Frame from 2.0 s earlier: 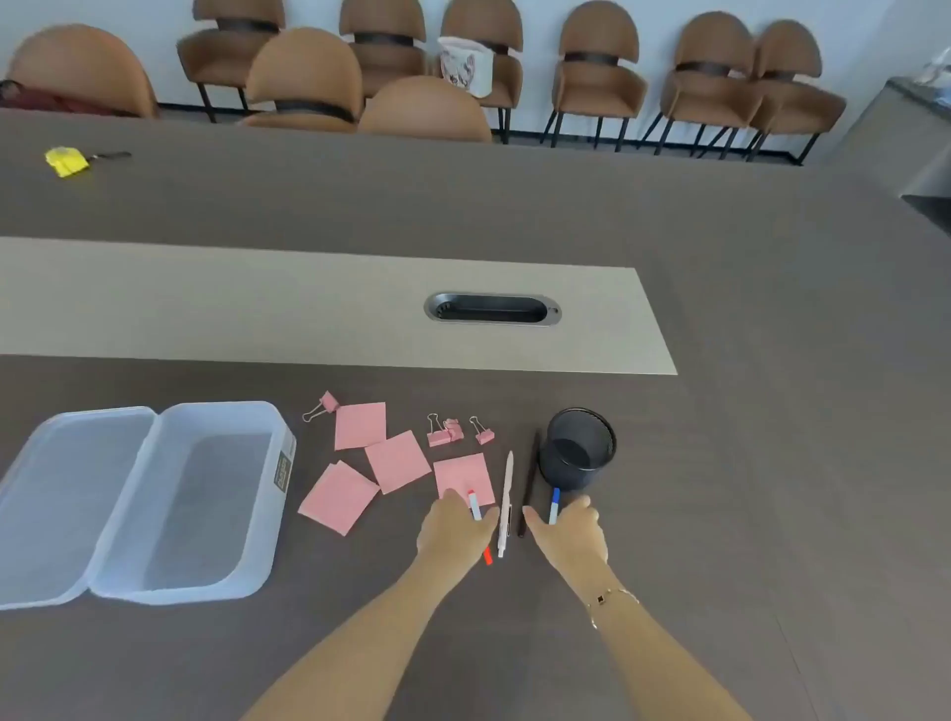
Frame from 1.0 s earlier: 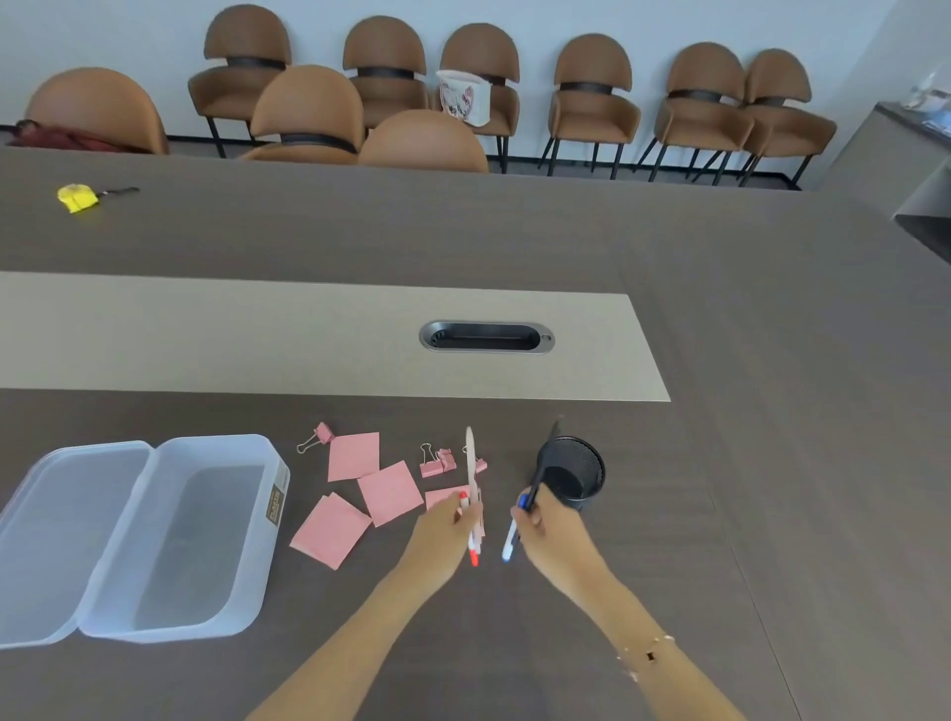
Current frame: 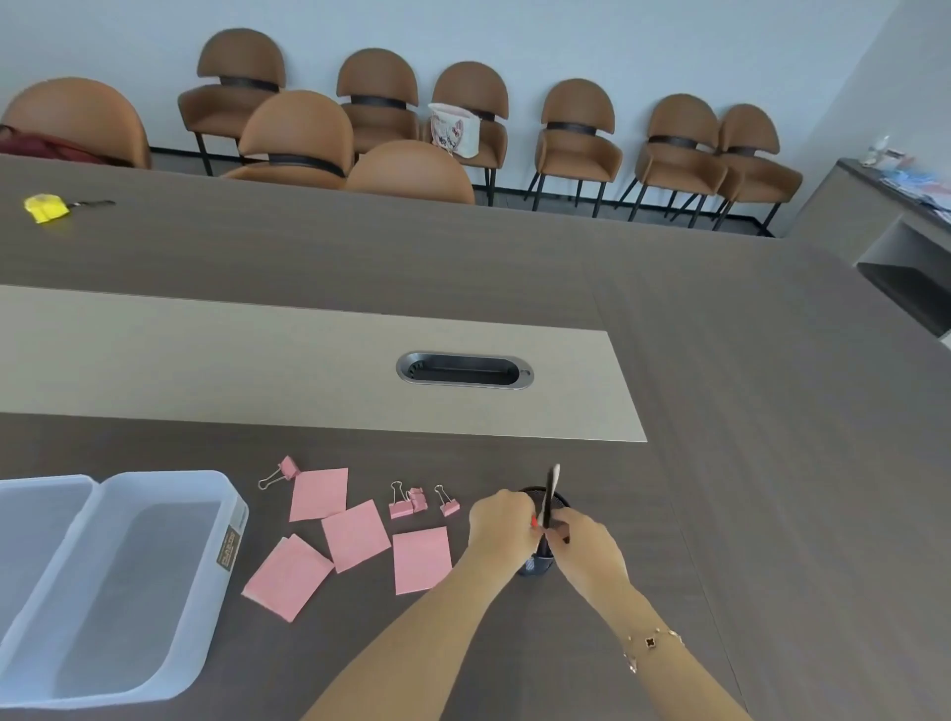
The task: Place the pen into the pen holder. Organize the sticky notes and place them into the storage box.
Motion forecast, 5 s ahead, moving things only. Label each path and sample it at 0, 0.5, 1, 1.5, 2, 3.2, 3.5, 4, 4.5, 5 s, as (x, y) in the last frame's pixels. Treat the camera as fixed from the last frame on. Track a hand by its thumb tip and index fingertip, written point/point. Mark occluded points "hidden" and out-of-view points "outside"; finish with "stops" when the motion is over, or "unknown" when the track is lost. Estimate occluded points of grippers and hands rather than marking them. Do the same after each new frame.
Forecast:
white pen and red-capped pen: (550, 498) (536, 516) stops
pink sticky notes: (354, 537) (354, 537) (354, 537) (352, 542) (329, 549) (278, 501) (264, 510) (305, 508) (337, 588) (345, 591)
left hand: (529, 519)/(525, 532) (506, 536)/(526, 511) (271, 584)/(299, 571) (283, 579)/(276, 544) (286, 581)/(263, 553) (217, 503)/(221, 488) (196, 509)/(201, 493) (265, 507)/(283, 496) (325, 591)/(326, 585) (323, 607)/(340, 577)
right hand: (553, 530)/(540, 521) (557, 540)/(556, 512) (426, 556)/(440, 550) (410, 564)/(430, 568) (350, 542)/(379, 527) (319, 513)/(343, 485) (324, 511)/(342, 490) (310, 506)/(306, 487) (341, 598)/(343, 558) (351, 599)/(355, 570)

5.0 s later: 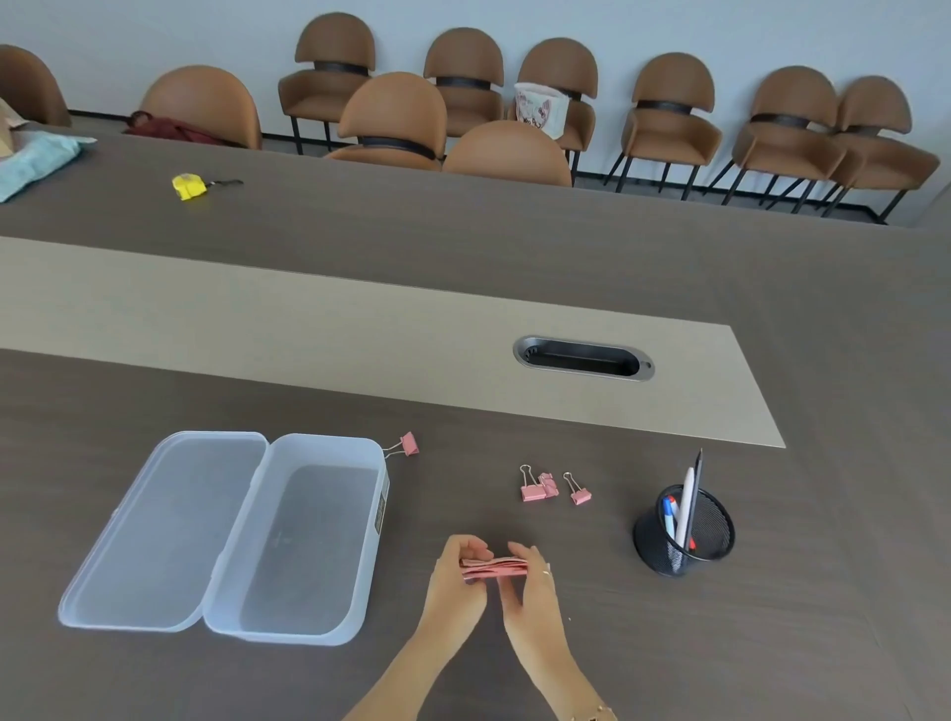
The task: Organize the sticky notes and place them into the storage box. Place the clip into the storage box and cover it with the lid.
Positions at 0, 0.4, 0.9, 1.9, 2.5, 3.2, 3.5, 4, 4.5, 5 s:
pink sticky notes: (493, 568) (486, 559) (358, 451) (345, 505) stops
pink binder clip: (548, 485) (548, 485) (548, 485) (548, 485) (548, 485) (548, 485) (547, 485) (537, 487) (512, 460) (447, 490)
pink binder clip: (580, 495) (580, 495) (580, 495) (580, 495) (580, 495) (597, 486) hidden hidden hidden hidden
left hand: (473, 581)/(493, 554) (461, 557)/(469, 536) (328, 456)/(338, 453) (314, 504)/(322, 497) (308, 487)/(324, 474) (552, 526)/(540, 483) (536, 528)/(529, 503) (419, 457)/(418, 438) (429, 444)/(442, 443) (265, 577)/(276, 585)
right hand: (500, 577)/(501, 549) (514, 578)/(517, 557) (397, 454)/(386, 463) (405, 481)/(393, 467) (578, 506)/(575, 473) (592, 495)/(591, 493) (550, 494)/(540, 457) (536, 489)/(541, 489) (503, 462)/(511, 460) (306, 535)/(306, 524)

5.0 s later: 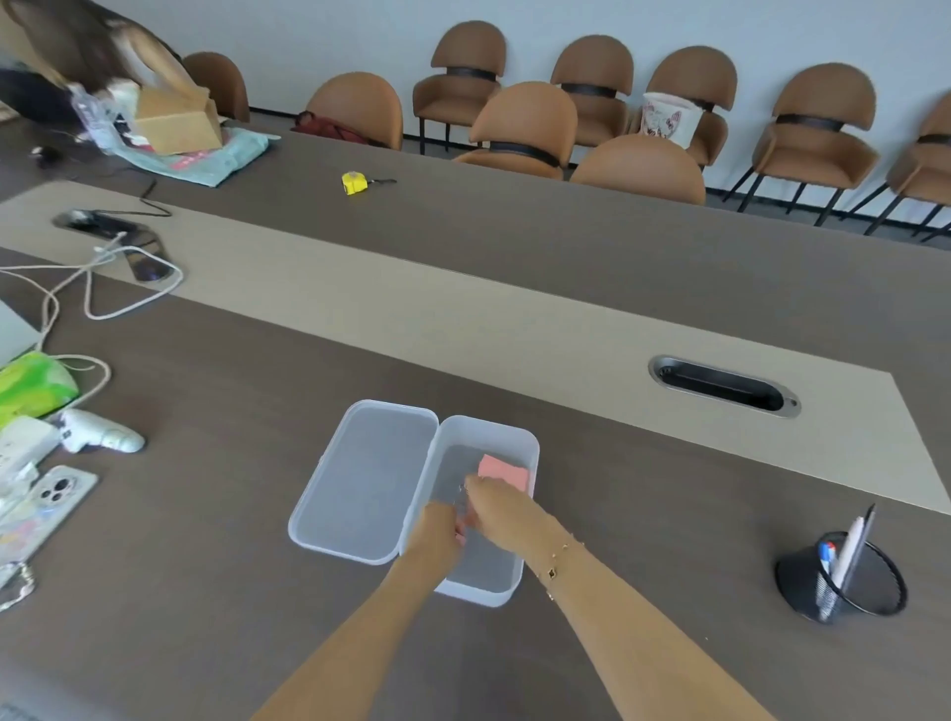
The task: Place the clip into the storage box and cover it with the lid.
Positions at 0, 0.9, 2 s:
pink binder clip: (603, 492) (479, 527) hidden
translucent storage box lid: (366, 479) (366, 479) (472, 495)
left hand: (441, 535)/(454, 544) (339, 511)/(271, 511) (500, 596)/(514, 564)
right hand: (479, 507)/(476, 497) (532, 512)/(527, 501) (540, 622)/(521, 546)

